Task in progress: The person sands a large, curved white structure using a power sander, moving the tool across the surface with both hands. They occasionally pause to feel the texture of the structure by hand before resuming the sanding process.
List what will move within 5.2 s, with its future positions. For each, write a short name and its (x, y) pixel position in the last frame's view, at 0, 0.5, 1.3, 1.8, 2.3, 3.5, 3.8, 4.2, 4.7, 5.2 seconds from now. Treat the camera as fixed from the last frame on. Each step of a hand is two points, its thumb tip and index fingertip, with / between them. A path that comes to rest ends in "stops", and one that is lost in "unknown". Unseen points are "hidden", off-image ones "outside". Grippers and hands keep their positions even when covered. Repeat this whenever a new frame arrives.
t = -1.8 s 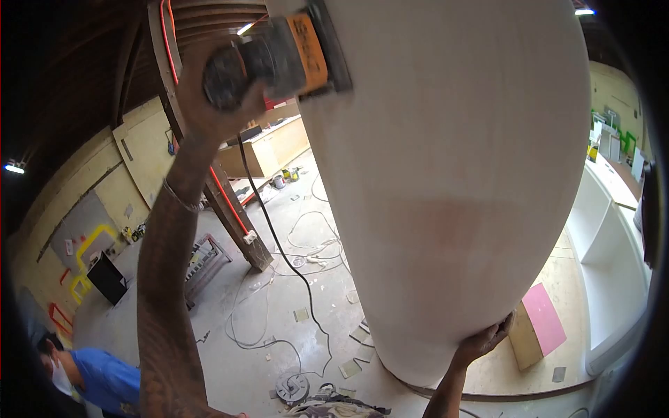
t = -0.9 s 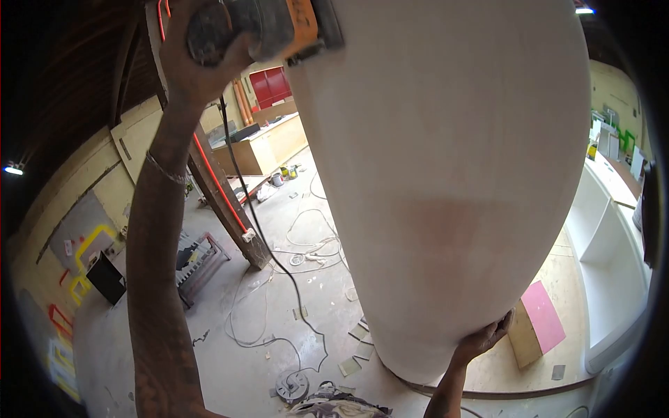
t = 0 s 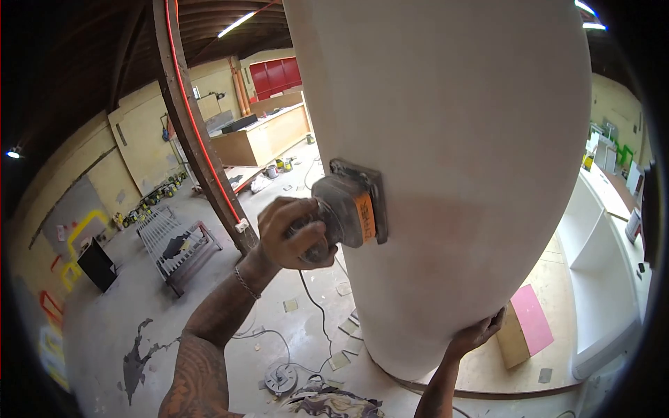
orange and gray corded power sander: (343, 212) (303, 9) outside (369, 108) (394, 235) hidden hidden (274, 160) (339, 271) (316, 240)
left hand: (330, 243)/(322, 225) (275, 25)/outside outside (348, 148)/(360, 87) (385, 289)/(400, 278) (277, 313)/(283, 302) (272, 322)/(282, 310) (248, 221)/(262, 202) (343, 138)/(357, 107) outside
right hand: (492, 318)/(502, 306) (490, 321)/(502, 308) (490, 323)/(501, 310) (488, 321)/(502, 314) (354, 299)/(383, 299) unknown

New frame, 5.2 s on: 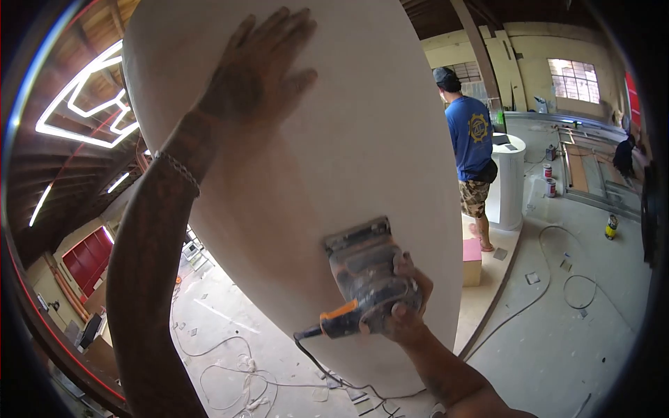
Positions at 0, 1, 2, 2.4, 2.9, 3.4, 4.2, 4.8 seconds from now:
orange and gray corded power sander: (368, 282) (230, 12) (244, 5) (248, 32) (272, 83) (341, 214) (272, 15) (256, 39)
left hand: (302, 75)/(312, 25) (209, 90)/(194, 57) (202, 114)/(183, 84) (198, 112)/(183, 83) (198, 108)/(182, 79) unknown
right hand: (372, 317)/(396, 283) outside outside (226, 2)/outside (280, 102)/(284, 16) (331, 237)/(378, 192) outside (230, 2)/outside

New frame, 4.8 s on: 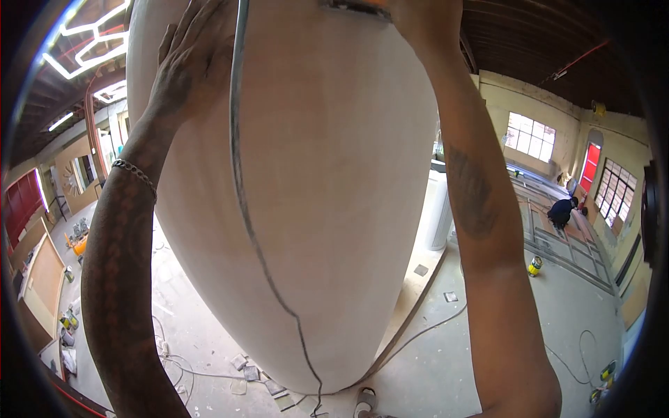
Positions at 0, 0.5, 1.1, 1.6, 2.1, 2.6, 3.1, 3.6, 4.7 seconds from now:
orange and gray corded power sander: (359, 6) (355, 16) (382, 59) (371, 248) (374, 209) (353, 43) (348, 41) (343, 39) (377, 141)
left hand: (227, 35)/outside (226, 36)/outside (247, 38)/outside (345, 85)/(368, 51) (322, 74)/(346, 42) outside unknown
right hand: outside outside (361, 84)/(447, 34) (367, 283)/(410, 252) (350, 235)/(409, 217) (355, 62)/(448, 12) unknown

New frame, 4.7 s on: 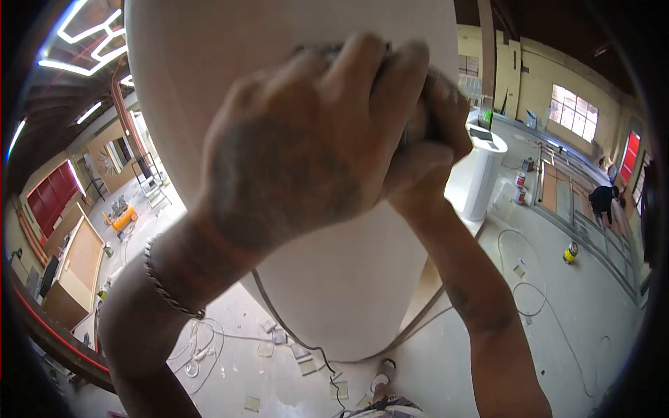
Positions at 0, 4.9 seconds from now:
orange and gray corded power sander: (371, 104) outside

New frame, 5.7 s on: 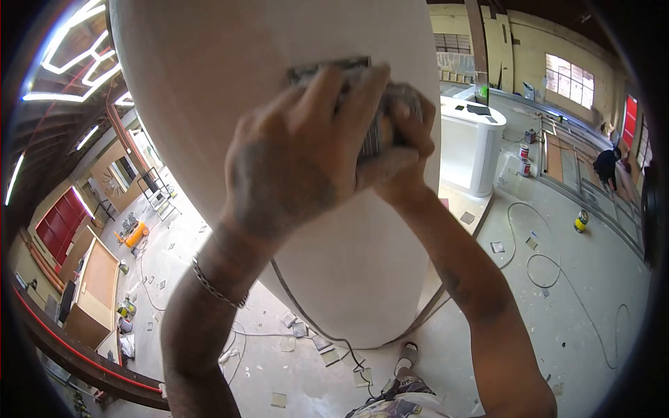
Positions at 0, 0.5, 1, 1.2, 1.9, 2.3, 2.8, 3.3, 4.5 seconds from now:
orange and gray corded power sander: (353, 110) (359, 186) outside outside (361, 81) (356, 174) (366, 141) outside (392, 176)
left hand: (394, 161)/(374, 76) (391, 235)/(374, 173) outside unknown
right hand: (339, 147)/(372, 107) (372, 224)/(378, 177) (285, 11)/outside unknown

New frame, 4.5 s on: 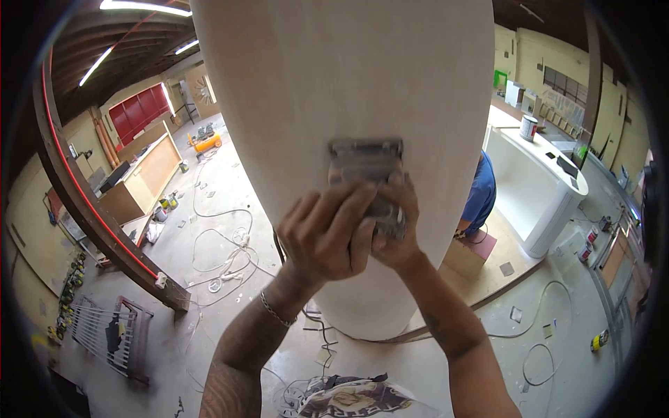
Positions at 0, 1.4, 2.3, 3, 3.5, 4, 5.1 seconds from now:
orange and gray corded power sander: (367, 183) hidden (360, 162) (372, 32) (358, 34) (406, 183) (399, 11)

